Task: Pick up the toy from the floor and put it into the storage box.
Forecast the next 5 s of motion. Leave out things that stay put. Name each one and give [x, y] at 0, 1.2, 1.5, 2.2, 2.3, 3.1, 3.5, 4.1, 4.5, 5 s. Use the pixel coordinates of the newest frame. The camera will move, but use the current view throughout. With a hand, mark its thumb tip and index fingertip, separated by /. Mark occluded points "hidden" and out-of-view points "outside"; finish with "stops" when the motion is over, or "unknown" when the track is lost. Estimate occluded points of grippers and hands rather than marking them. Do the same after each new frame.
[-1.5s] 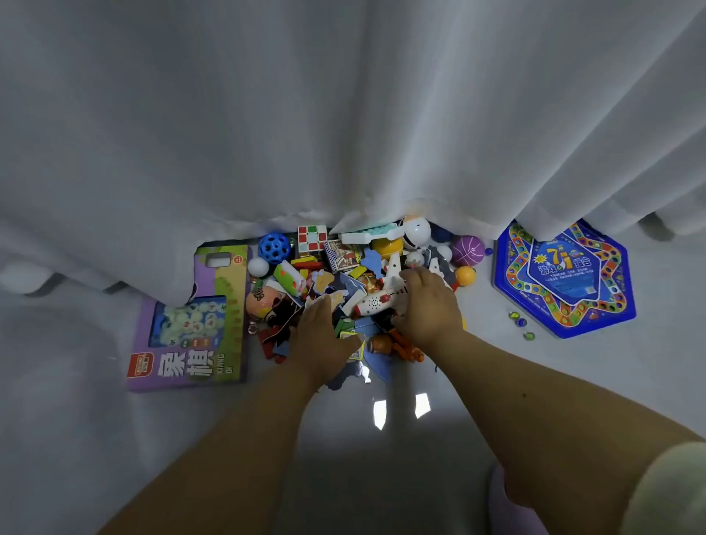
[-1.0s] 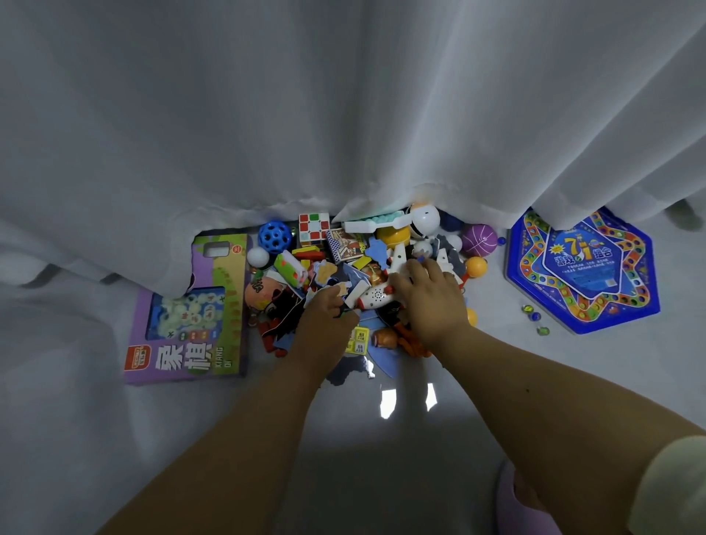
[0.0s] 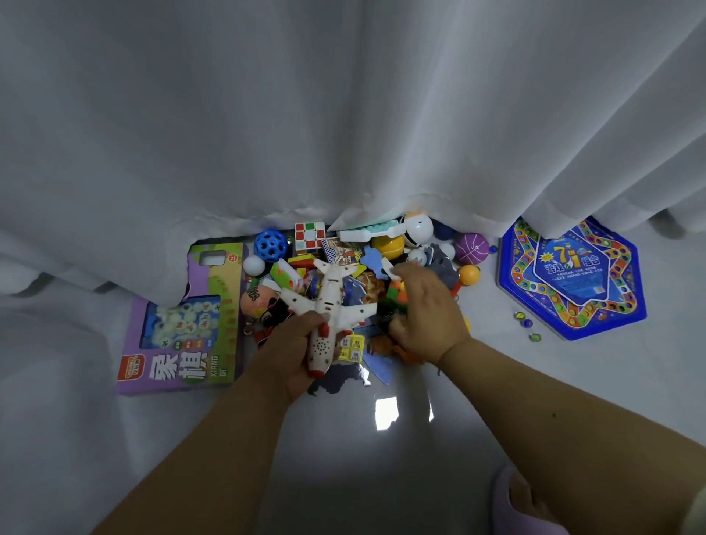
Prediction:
white and yellow toy airplane: [328, 314] [329, 303] [359, 304] [337, 320] [323, 323] [290, 333] [281, 307] outside [74, 487] [74, 487]
bright multicolored puzzle cube: [396, 293] [386, 298] [396, 316] [378, 325] [364, 326] [324, 341] [311, 325] outside outside hidden
orange ping-pong ball: [464, 325] [464, 325] [466, 323] [473, 317] [461, 308] [423, 297] [399, 289] outside outside hidden
orange ping-pong ball: hidden [559, 360] [559, 360] hidden hidden hidden hidden hidden outside hidden
orange toy tiger: [406, 353] [406, 353] [406, 353] [406, 353] [406, 353] [393, 339] [368, 305] [37, 323] [53, 354] [70, 386]
left hand: [329, 319]/[337, 311] [332, 289]/[358, 292] [372, 288]/[390, 281] [353, 301]/[371, 299] [336, 305]/[363, 301] [292, 318]/[327, 313] [276, 288]/[307, 291] outside outside [260, 284]/[257, 294]
right hand: [394, 316]/[392, 271] [385, 291]/[393, 276] [511, 303]/[542, 299] [465, 316]/[464, 310] [452, 316]/[449, 307] [378, 352]/[403, 338] [350, 325]/[374, 295] outside outside [329, 373]/[335, 356]

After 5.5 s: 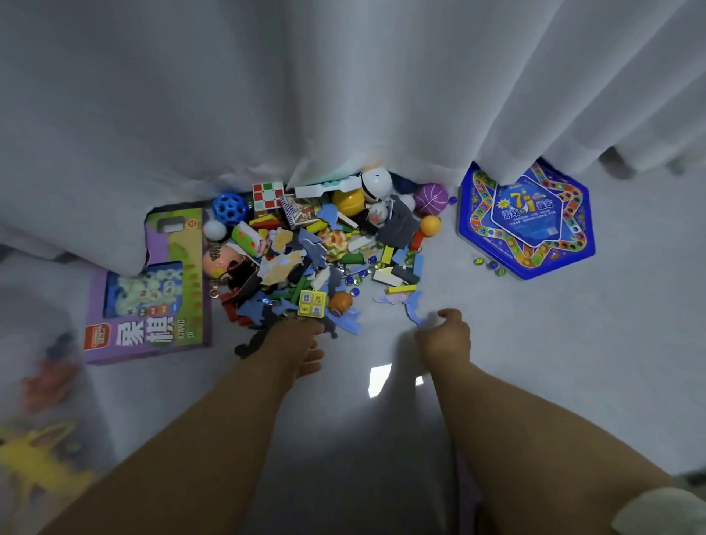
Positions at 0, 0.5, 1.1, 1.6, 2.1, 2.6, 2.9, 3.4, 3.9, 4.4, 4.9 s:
small yellow picture cube: [312, 303] [312, 303] [313, 301] [314, 299] [316, 302] [312, 282] [297, 279] [274, 258] [268, 263] [308, 306] [324, 314]
small brown-headed figurine: [341, 301] [341, 301] hidden hidden [342, 301] [369, 263] [382, 263] [374, 279] [377, 281] [354, 280] hidden
bunch of yellow and blue flat puzzle pieces: hidden hidden hidden hidden hidden hidden [351, 274] [354, 265] [352, 267] [332, 269] [326, 278]
left hand: [323, 326]/[324, 330] [339, 295]/[344, 300] [325, 281]/[337, 287] [296, 295]/[298, 287] [311, 311]/[306, 280] [320, 287]/[303, 282] [301, 285]/[306, 279] [263, 253]/[296, 259] [252, 245]/[288, 253] [305, 265]/[313, 274] [317, 282]/[325, 294]
right hand: [420, 331]/[439, 313] [372, 295]/[377, 260] [345, 286]/[342, 260] [336, 294]/[328, 266] [335, 300]/[337, 283] [374, 255]/[368, 259] [385, 254]/[367, 259] [352, 265]/[356, 261] [356, 273]/[346, 255] [335, 271]/[328, 259] [316, 252]/[328, 266]

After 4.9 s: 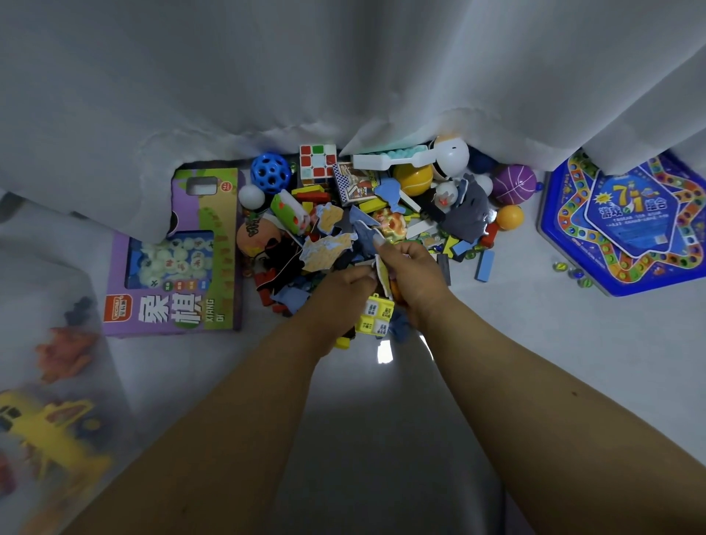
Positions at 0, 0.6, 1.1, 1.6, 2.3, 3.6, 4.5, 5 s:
small yellow picture cube: [376, 317] hidden hidden [319, 263] [294, 251] outside outside hidden
small brown-headed figurine: hidden hidden hidden hidden [404, 275] outside hidden hidden
bunch of yellow and blue flat puzzle pieces: [383, 274] [377, 250] [365, 240] [375, 252] [379, 249] outside hidden hidden
left hand: [372, 278]/[383, 296] [337, 247]/[323, 188] [339, 251]/[330, 213] [339, 231]/[321, 199] [293, 202]/[287, 209] outside outside [297, 293]/[303, 308]
right hand: [374, 240]/[386, 258] [362, 214]/[410, 214] [354, 237]/[393, 216] [360, 229]/[392, 212] [364, 218]/[382, 241] outside [173, 304]/[185, 331] [396, 314]/[410, 305]

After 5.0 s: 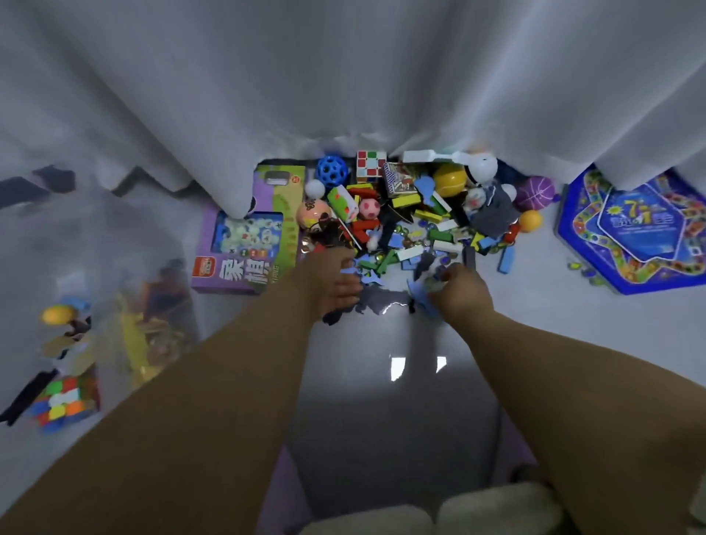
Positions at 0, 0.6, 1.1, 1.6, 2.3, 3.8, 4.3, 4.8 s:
bunch of blue and black flat puzzle pieces: [419, 293] [422, 295] [385, 309] [319, 294] [357, 289] [341, 266] [338, 245] [335, 222]
large black flat puzzle piece: hidden [391, 220] [391, 220] [391, 220] [391, 220] [385, 209] [412, 202] [391, 236]
left hand: [357, 255]/[359, 268] [367, 302]/[371, 307] [382, 286]/[398, 297] [334, 304]/[329, 307] [356, 296]/[348, 290] [344, 252]/[340, 259] unknown
right hand: [430, 286]/[441, 282] [429, 308]/[440, 285] [381, 311]/[385, 302] [381, 298]/[388, 275] [386, 304]/[389, 290] [379, 223]/[397, 228] [401, 226]/[403, 229] [378, 251]/[392, 265]

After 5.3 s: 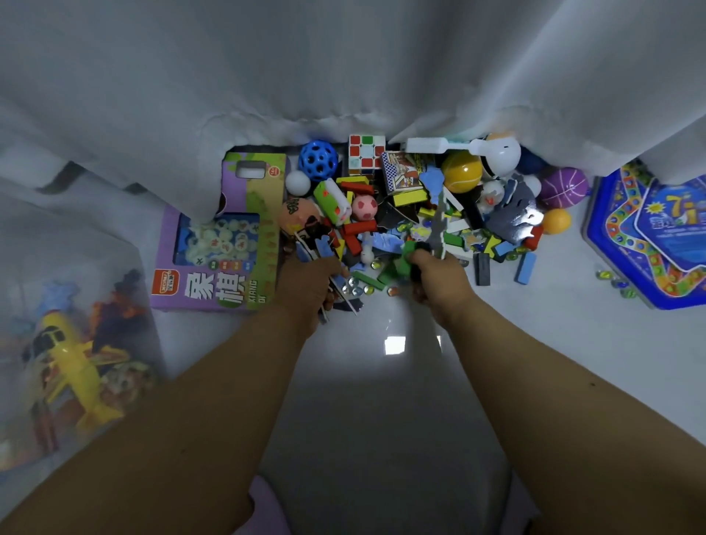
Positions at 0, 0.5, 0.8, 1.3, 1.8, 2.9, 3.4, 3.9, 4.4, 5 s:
bunch of blue and black flat puzzle pieces: [325, 270] [332, 289] [171, 267] outside outside hidden hidden hidden hidden hidden
large black flat puzzle piece: [437, 229] [523, 224] [330, 194] outside hidden hidden hidden hidden hidden hidden
cartoon face ball: [297, 215] [297, 215] [297, 215] [297, 215] [297, 215] hidden [437, 252] [438, 260] [455, 266] [475, 263]
printed card box: [404, 172] [404, 172] [404, 172] [404, 172] [404, 172] [404, 172] [404, 172] [402, 174] [468, 216] [496, 213]
white and teal pop-it toy: [446, 146] [446, 146] [446, 146] [446, 146] [446, 146] [446, 146] [446, 146] [446, 146] [446, 146] [466, 161]
left hand: [336, 264]/[344, 275] [353, 280]/[345, 293] [219, 246]/[205, 259] outside outside [354, 200]/[335, 182] [393, 163]/[384, 186] [389, 174]/[384, 190] [407, 202]/[400, 200] [418, 185]/[420, 166]
right hand: [412, 257]/[416, 263] [475, 254]/[483, 261] [293, 252]/[296, 260] outside [146, 314]/[122, 307] [383, 230]/[386, 225] [439, 219]/[440, 222] [444, 194]/[428, 223] [461, 211]/[451, 223] [493, 211]/[481, 216]

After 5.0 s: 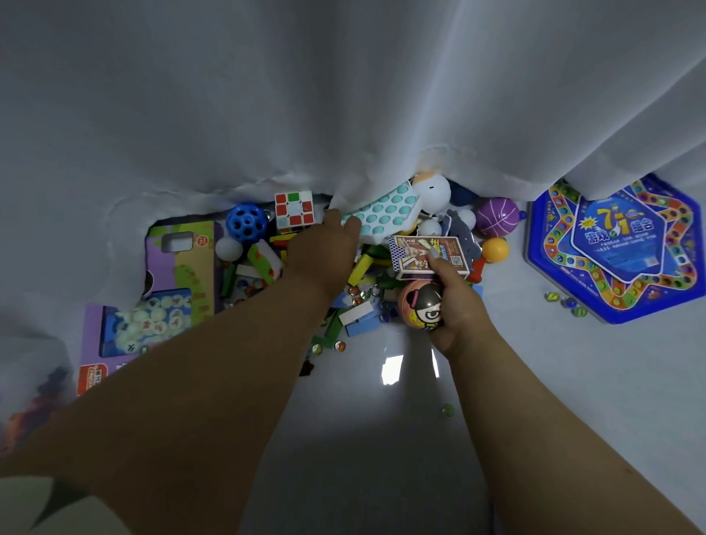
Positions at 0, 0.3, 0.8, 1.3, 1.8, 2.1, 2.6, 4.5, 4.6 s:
cartoon face ball: [421, 304] [438, 285] [418, 293] [411, 301] [411, 309] [408, 313] [406, 307] hidden hidden
printed card box: [429, 256] [447, 233] [420, 240] [411, 248] [414, 257] [408, 261] [407, 254] hidden hidden
white and teal pop-it toy: [384, 214] [370, 212] [376, 238] [374, 235] [379, 243] [374, 250] [370, 242] outside outside
white-edged Rubik's cube: [295, 210] [295, 210] [295, 210] [306, 213] [297, 215] [303, 213] [295, 222] outside outside
left hand: [348, 238]/[348, 217] [330, 241]/[342, 220] [304, 249]/[305, 220] [294, 228]/[290, 196] [289, 234]/[283, 197] [303, 239]/[283, 205] [287, 224]/[276, 203] outside outside
right hand: [425, 255]/[416, 260] [445, 233]/[429, 237] [412, 245]/[412, 242] [404, 253]/[403, 248] [406, 261]/[404, 255] [401, 266]/[399, 263] [399, 258]/[397, 254] [170, 406]/[152, 435] [249, 373]/[240, 390]

